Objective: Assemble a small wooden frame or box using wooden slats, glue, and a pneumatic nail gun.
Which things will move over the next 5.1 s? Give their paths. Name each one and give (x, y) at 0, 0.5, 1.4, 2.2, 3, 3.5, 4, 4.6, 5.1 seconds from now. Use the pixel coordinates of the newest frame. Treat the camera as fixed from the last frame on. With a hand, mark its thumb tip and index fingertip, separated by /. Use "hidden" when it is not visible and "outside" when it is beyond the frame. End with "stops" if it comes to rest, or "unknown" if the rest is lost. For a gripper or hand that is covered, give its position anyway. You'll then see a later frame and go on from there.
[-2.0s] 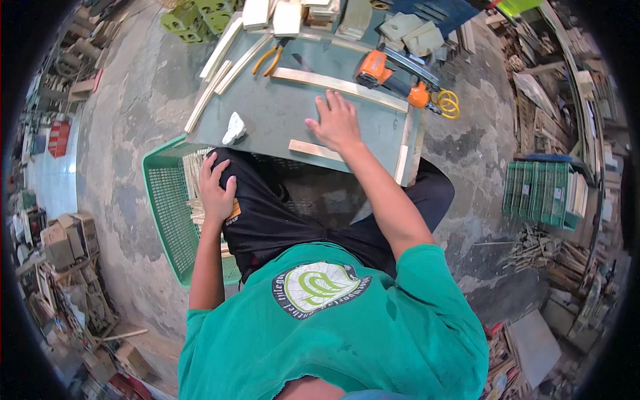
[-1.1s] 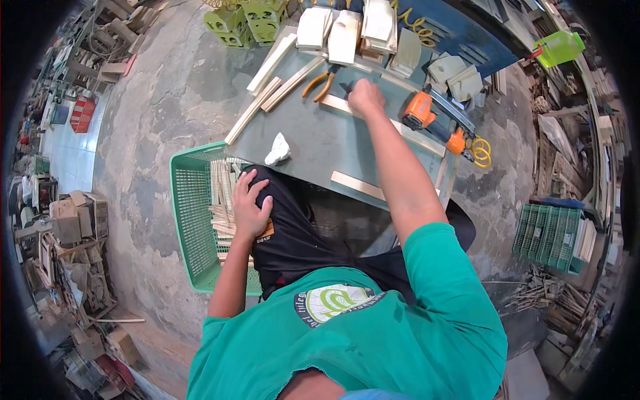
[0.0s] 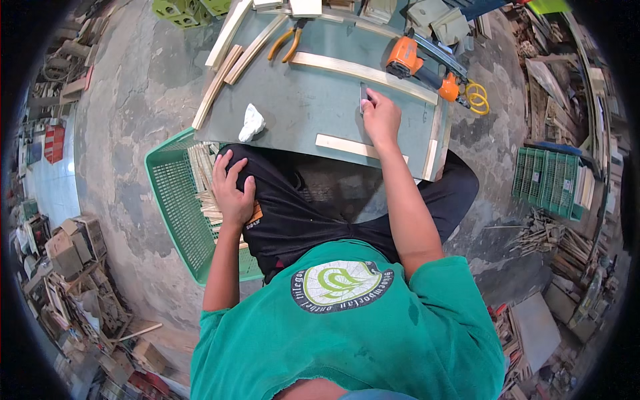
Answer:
dark strip of nails: (364, 96) (360, 94) (356, 93) (302, 97) (338, 40) (337, 43) hidden hidden hidden
left hand: (250, 179)/(245, 162) (249, 179)/(243, 162) (251, 178)/(245, 161) (272, 111)/(266, 103) (239, 191)/(233, 188) (260, 222)/(260, 226) (246, 207)/(241, 215) (242, 231)/(241, 245) (240, 223)/(245, 239)
right hand: (364, 101)/(369, 90) (361, 101)/(361, 90) (361, 101)/(360, 88) (315, 97)/(309, 93) (344, 52)/(344, 45) (343, 117)/(340, 87) (346, 115)/(346, 81) (348, 110)/(353, 74) (350, 106)/(353, 74)

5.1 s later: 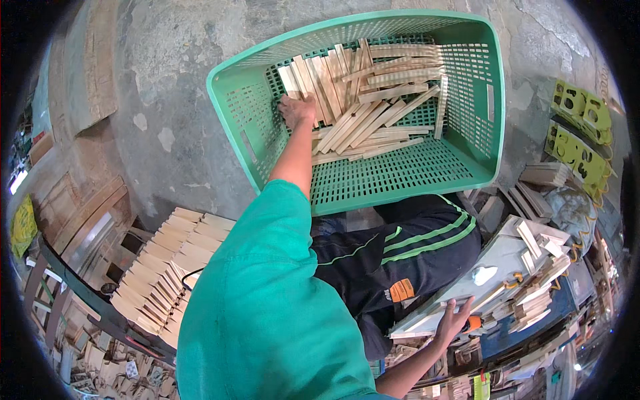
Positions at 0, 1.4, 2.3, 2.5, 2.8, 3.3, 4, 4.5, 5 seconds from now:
pair of pale wooden slats: (290, 85) (298, 82) (414, 79) (401, 90) (386, 46) (406, 56) (404, 60) (443, 131) (424, 337)
left hand: (309, 96)/(283, 100) (304, 95)/(299, 93) (404, 89)/(405, 73) (397, 98)/(398, 84) (375, 56)/(373, 42) (389, 69)/(385, 60) (392, 66)/(388, 61) (436, 155)/(439, 142) (419, 334)/(419, 332)
right hand: (454, 299)/(473, 296) (453, 297)/(473, 296) (446, 303)/(469, 300) (445, 301)/(468, 299) (445, 300)/(467, 298) (443, 301)/(467, 298) (440, 300)/(467, 297) (455, 298)/(474, 291) (394, 335)/(413, 327)

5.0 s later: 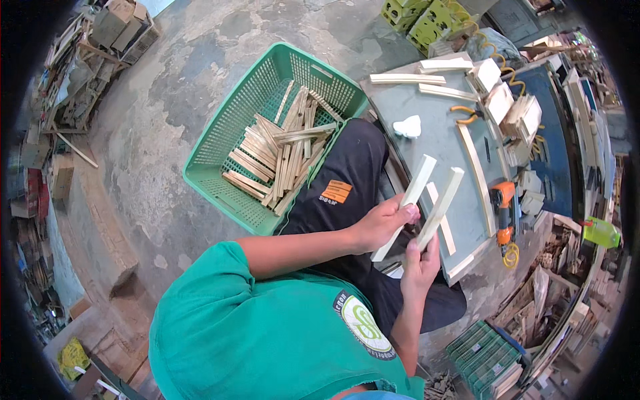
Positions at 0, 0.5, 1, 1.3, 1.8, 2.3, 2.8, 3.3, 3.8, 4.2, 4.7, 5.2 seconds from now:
pair of pale wooden slats: (422, 208) (420, 240) (401, 245) (405, 246) (411, 239) (402, 241) (397, 241) (413, 223) (450, 182) (452, 187) (453, 185) (458, 197)
bunch of pale wooden slats: (446, 65) (446, 65) (446, 65) (446, 65) (446, 65) (446, 65) (446, 65) (446, 65) (446, 65) (458, 65) (441, 50) (469, 184)
pale wooden slat: hidden hidden hidden hidden hidden hidden hidden hidden hidden hidden (440, 52) (464, 189)
left hand: (413, 208)/(420, 213) (427, 240)/(430, 232) (430, 230)/(437, 199) (437, 226)/(441, 197) (442, 210)/(440, 183) (432, 214)/(431, 187) (421, 213)/(420, 189) (437, 203)/(437, 177) (449, 139)/(451, 123) (444, 70)/(440, 61) (439, 56)/(435, 58) (466, 194)/(465, 187)
right hand: (408, 241)/(421, 222) (399, 267)/(412, 250) (389, 273)/(404, 252) (396, 279)/(410, 258) (394, 298)/(416, 275) (382, 300)/(401, 282) (381, 298)/(398, 279) (403, 254)/(413, 248) (449, 219)/(458, 213) (456, 220)/(464, 213) (456, 218)/(466, 213) (441, 213)/(447, 211)

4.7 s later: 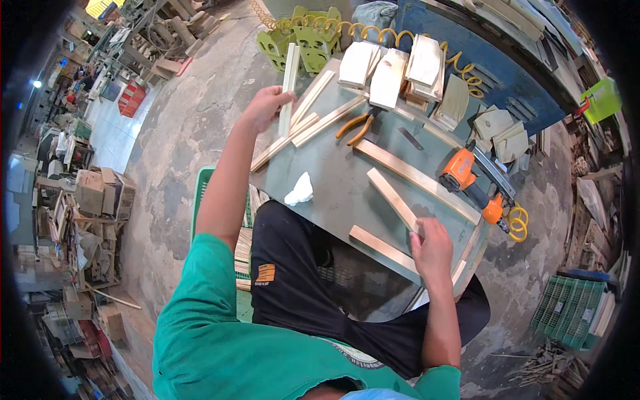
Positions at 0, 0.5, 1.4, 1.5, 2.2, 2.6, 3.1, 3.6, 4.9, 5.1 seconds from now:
pair of pale wooden slats: (395, 201) (408, 209) (408, 209) (408, 209) (408, 209) (408, 209) (399, 209) (411, 209) (400, 250) (400, 250)
bunch of pale wooden slats: (289, 90) (360, 222) (374, 264) (373, 261) (351, 243) (291, 176) (319, 77) (311, 109) hidden hidden
pale wooden slat: (293, 90) (372, 215) (383, 289) (383, 291) (367, 284) (404, 217) (405, 207) (416, 207) hidden hidden
thin wooden slats: hidden hidden hidden hidden hidden hidden hidden hidden (256, 292) (256, 263)
left hand: (294, 96)/(294, 99) (364, 230)/(372, 216) (394, 263)/(393, 222) (392, 262)/(392, 223) (364, 237)/(366, 207) (298, 155)/(301, 144) (316, 71)/(315, 66) (318, 94)/(313, 89) (275, 276)/(272, 280) (274, 261)/(271, 267)
right hand: (414, 235)/(420, 224) (364, 257)/(374, 248) (370, 323)/(382, 317) (368, 325)/(380, 318) (353, 348)/(361, 327) (407, 272)/(411, 260) (421, 248)/(425, 237) (430, 246)/(435, 235) (270, 257)/(268, 253) (271, 253)/(272, 250)

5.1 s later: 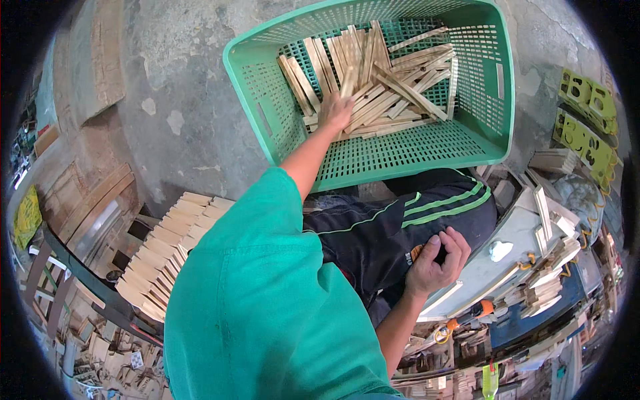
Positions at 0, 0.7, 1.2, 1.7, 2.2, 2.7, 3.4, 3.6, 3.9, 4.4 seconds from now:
stack of pale wooden slats: (320, 66) (323, 54) (574, 348) outside outside outside outside (409, 398) (407, 392) (406, 383)
left hand: (348, 101)/(334, 94) (326, 75)/(305, 72) (379, 92)/(427, 91) (481, 278)/(479, 281) (449, 337)/(447, 329) (443, 348)/(468, 336) (457, 334)/(473, 315) (457, 337)/(475, 315) (452, 333)/(468, 314) (444, 337)/(461, 322)
right hand: (437, 235)/(442, 235) (437, 236)/(441, 234) (392, 216)/(420, 202) (424, 303)/(428, 304) (401, 325)/(405, 326) (384, 329)/(391, 326) (373, 346)/(398, 344) (372, 334)/(393, 345) (367, 333)/(387, 343) (359, 329)/(376, 342)

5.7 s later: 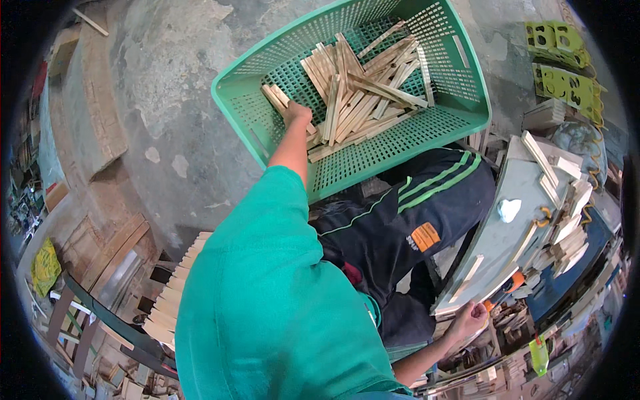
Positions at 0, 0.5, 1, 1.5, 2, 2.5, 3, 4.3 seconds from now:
stack of pale wooden slats: (492, 290) (486, 277) (487, 269) stops
pair of tan wooden slats: (291, 109) (310, 95) (439, 176) (446, 262) (434, 274) (449, 273) (443, 266) (433, 69)
left hand: (307, 108)/(299, 105) (310, 98)/(302, 91) (449, 244)/(461, 219) (447, 318)/(455, 303) (467, 320)/(490, 303) (490, 305)/(505, 281) (483, 302)/(499, 278) (450, 106)/(433, 97)
right hand: (474, 303)/(477, 305) (481, 296)/(486, 299) (437, 281)/(451, 278) (427, 314)/(435, 310) (412, 318)/(421, 309) (400, 325)/(426, 331) (397, 323)/(421, 322) (464, 293)/(469, 295)

